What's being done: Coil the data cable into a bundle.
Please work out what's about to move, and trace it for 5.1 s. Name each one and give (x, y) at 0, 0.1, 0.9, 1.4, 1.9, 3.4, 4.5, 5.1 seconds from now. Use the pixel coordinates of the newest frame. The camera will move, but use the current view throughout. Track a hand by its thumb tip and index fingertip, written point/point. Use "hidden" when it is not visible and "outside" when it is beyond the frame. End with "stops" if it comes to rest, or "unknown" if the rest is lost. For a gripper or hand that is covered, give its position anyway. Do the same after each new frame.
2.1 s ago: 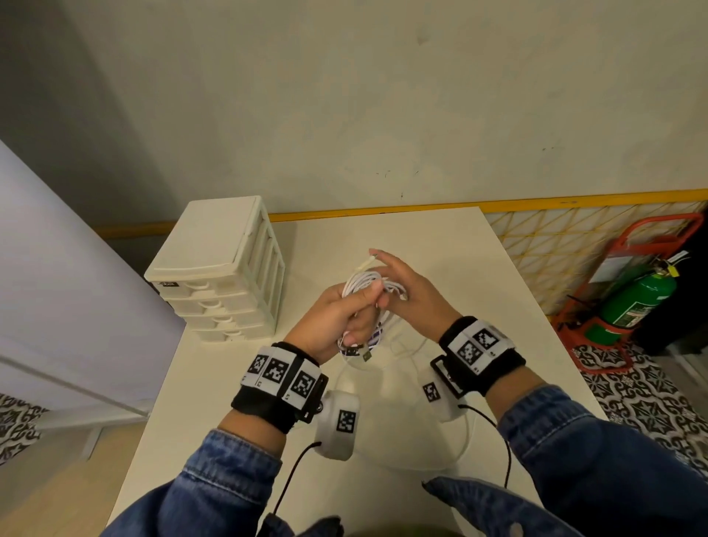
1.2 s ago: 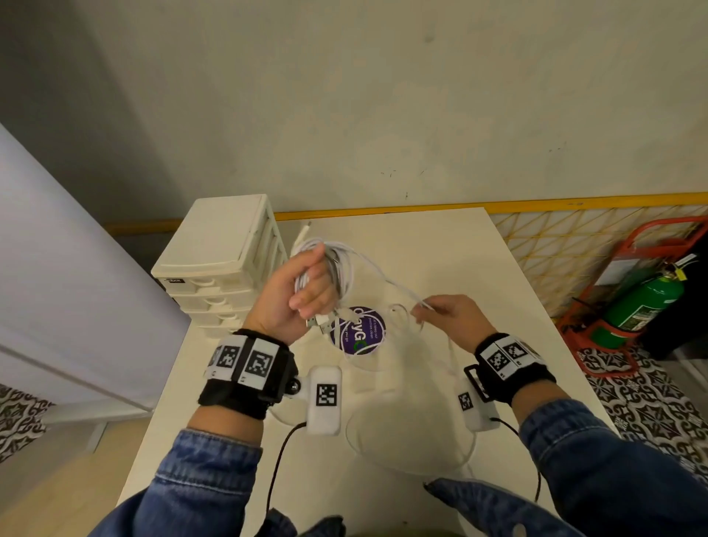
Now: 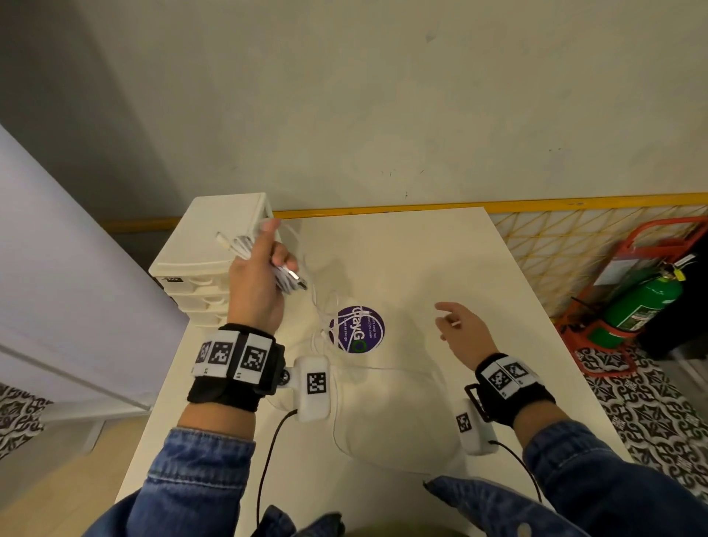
white data cable bundle: (269, 266) (295, 270) (352, 274) (316, 256) (345, 298) (286, 261) (372, 311) (299, 259)
left hand: (274, 223)/(279, 223) (306, 231)/(316, 230) (332, 226)/(345, 247) (352, 241)/(358, 272) (386, 289)/(359, 329) (308, 240)/(304, 263) (391, 280)/(385, 325) (311, 231)/(334, 259)
right hand: (439, 319)/(435, 308) (415, 307)/(417, 288) (389, 309)/(382, 337) (357, 343)/(345, 334) (389, 302)/(386, 302) (423, 341)/(415, 313) (409, 256)/(400, 251) (359, 352)/(351, 352)

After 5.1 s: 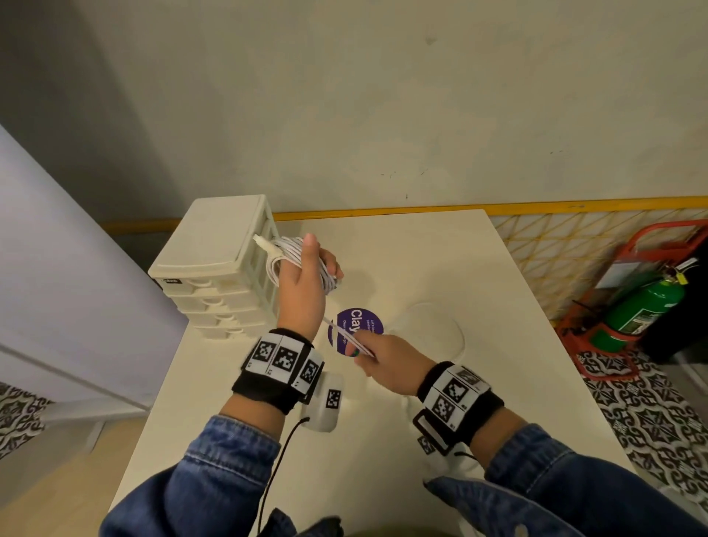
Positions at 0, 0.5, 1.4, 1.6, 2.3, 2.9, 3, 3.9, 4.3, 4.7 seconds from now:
white data cable bundle: (297, 261) (351, 336) (292, 270) (281, 266) (258, 267) (309, 278) (333, 296) (282, 256) (350, 314) (331, 289)
left hand: (308, 234)/(331, 262) (377, 309)/(358, 345) (320, 261)/(315, 282) (311, 254)/(307, 274) (284, 252)/(287, 268) (335, 262)/(327, 293) (360, 285)/(349, 319) (320, 243)/(325, 266) (387, 324)/(350, 342) (354, 271)/(340, 307)
right hand: (356, 355)/(348, 354) (371, 333)/(360, 332) (415, 327)/(425, 334) (433, 327)/(433, 323) (436, 331)/(428, 298) (403, 272)/(396, 274) (416, 248)/(407, 246) (356, 350)/(342, 342) (384, 308)/(382, 310) (390, 314)/(392, 317)

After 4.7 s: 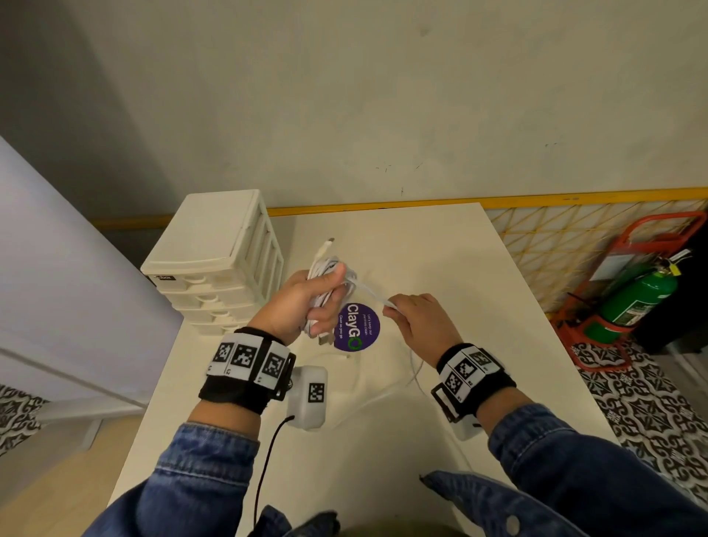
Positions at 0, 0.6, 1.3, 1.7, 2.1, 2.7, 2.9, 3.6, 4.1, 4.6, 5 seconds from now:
white data cable bundle: (326, 283) (326, 266) (321, 294) (349, 318) (339, 291) (297, 261) (273, 263) (351, 328) (351, 326) (362, 314) (379, 310)
left hand: (349, 266)/(336, 302) (313, 221)/(342, 215) (355, 304)/(347, 320) (378, 329)/(356, 349) (352, 261)/(361, 282) (285, 227)/(294, 238) (294, 237)/(286, 230) (386, 336)/(364, 354) (376, 323)/(334, 338) (380, 297)/(355, 328) (374, 276)/(383, 294)
right hand: (386, 308)/(388, 311) (368, 328)/(367, 328) (338, 338)/(346, 335) (385, 294)/(400, 292) (384, 313)/(377, 310) (357, 349)/(347, 322) (339, 353)/(330, 333) (374, 308)/(353, 293) (366, 291)/(348, 293) (375, 272)/(358, 271) (377, 275)/(377, 272)

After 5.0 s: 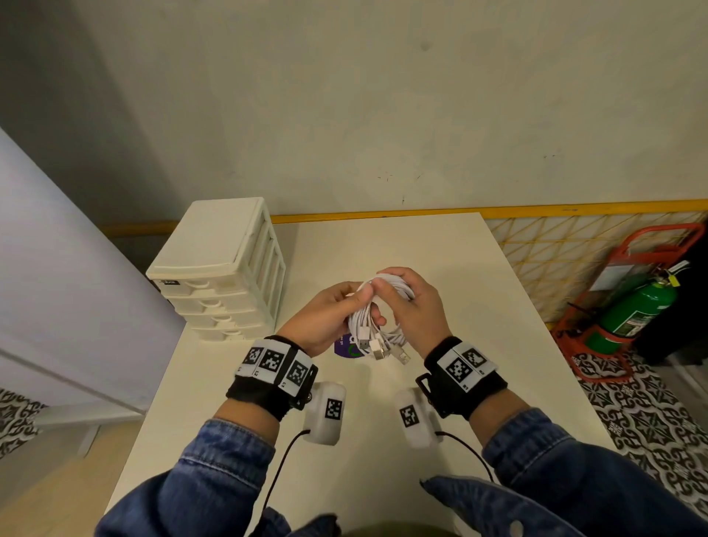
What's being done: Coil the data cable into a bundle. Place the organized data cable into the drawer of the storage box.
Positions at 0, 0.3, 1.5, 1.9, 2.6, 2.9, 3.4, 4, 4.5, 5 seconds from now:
white data cable bundle: (379, 316) (374, 317) (341, 313) (236, 325) (147, 281) (175, 270) (172, 272) (171, 268) (165, 274) (166, 333)
translucent white plastic drawer: (234, 333) (234, 333) (234, 333) (234, 333) (234, 333) (237, 330) (231, 330) (218, 338) (211, 346) (208, 351)
left hand: (375, 282)/(383, 301) (375, 262)/(379, 265) (339, 275)/(340, 272) (236, 269)/(250, 275) (138, 239)/(149, 247) (166, 227)/(176, 242) (172, 235)/(149, 245) (167, 238)/(156, 246) (160, 236)/(148, 247) (172, 288)/(165, 311)
right hand: (377, 281)/(378, 278) (373, 282)/(368, 270) (339, 272)/(333, 277) (243, 280)/(241, 283) (222, 305)/(209, 315) (220, 321)/(213, 327) (213, 318)/(209, 329) (198, 362)/(196, 379) (191, 371)/(194, 398) (182, 303)/(197, 282)

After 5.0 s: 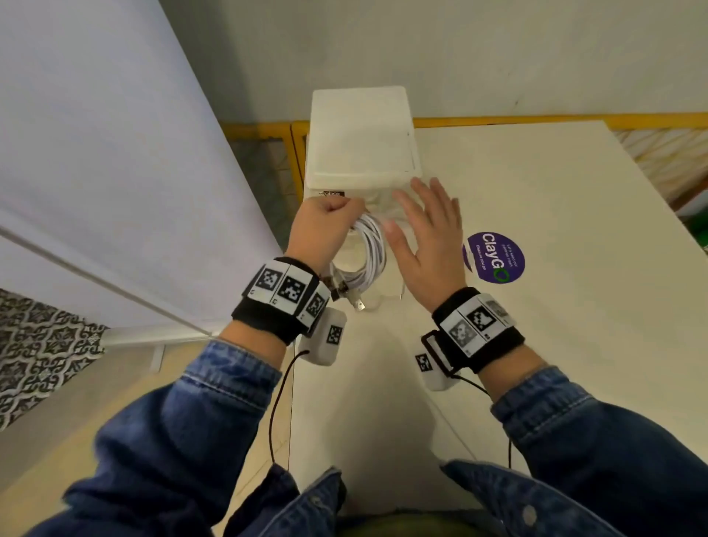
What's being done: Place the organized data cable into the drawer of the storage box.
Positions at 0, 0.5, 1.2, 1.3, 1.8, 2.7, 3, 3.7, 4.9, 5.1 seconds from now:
left hand: (363, 200)/(354, 229) (342, 196)/(354, 229) (352, 252)/(345, 260) (358, 264)/(331, 251) (348, 236)/(335, 245) (323, 272)/(320, 265) (325, 273)/(322, 267) (318, 257)/(321, 270) (340, 245)/(323, 253) (333, 236)/(325, 254)
right hand: (393, 219)/(393, 193) (370, 226)/(368, 222) (375, 239)/(381, 253) (376, 240)/(386, 247) (363, 269)/(361, 242) (351, 277)/(347, 253) (357, 277)/(347, 251) (361, 279)/(349, 262) (371, 298)/(365, 259) (373, 297)/(367, 258)

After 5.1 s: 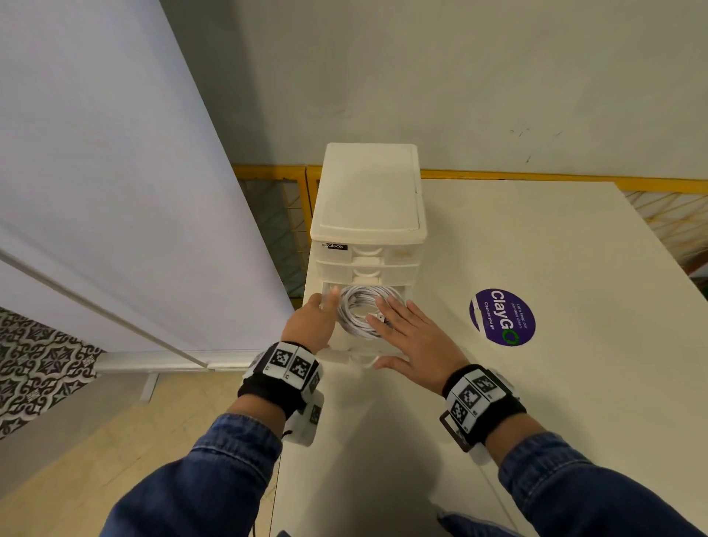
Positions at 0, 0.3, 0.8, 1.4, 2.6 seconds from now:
white data cable bundle: (367, 310) (366, 310) (364, 301) (361, 296) (351, 291)
translucent white plastic drawer: (361, 330) (361, 330) (365, 311) (363, 302) (359, 297)
left hand: (336, 288)/(328, 303) (318, 208)/(302, 209) (350, 215)/(331, 202) stops
right hand: (373, 356)/(370, 313) (374, 358)/(373, 317) (378, 338)/(376, 313) (383, 329)/(379, 299) (384, 303)/(369, 304)

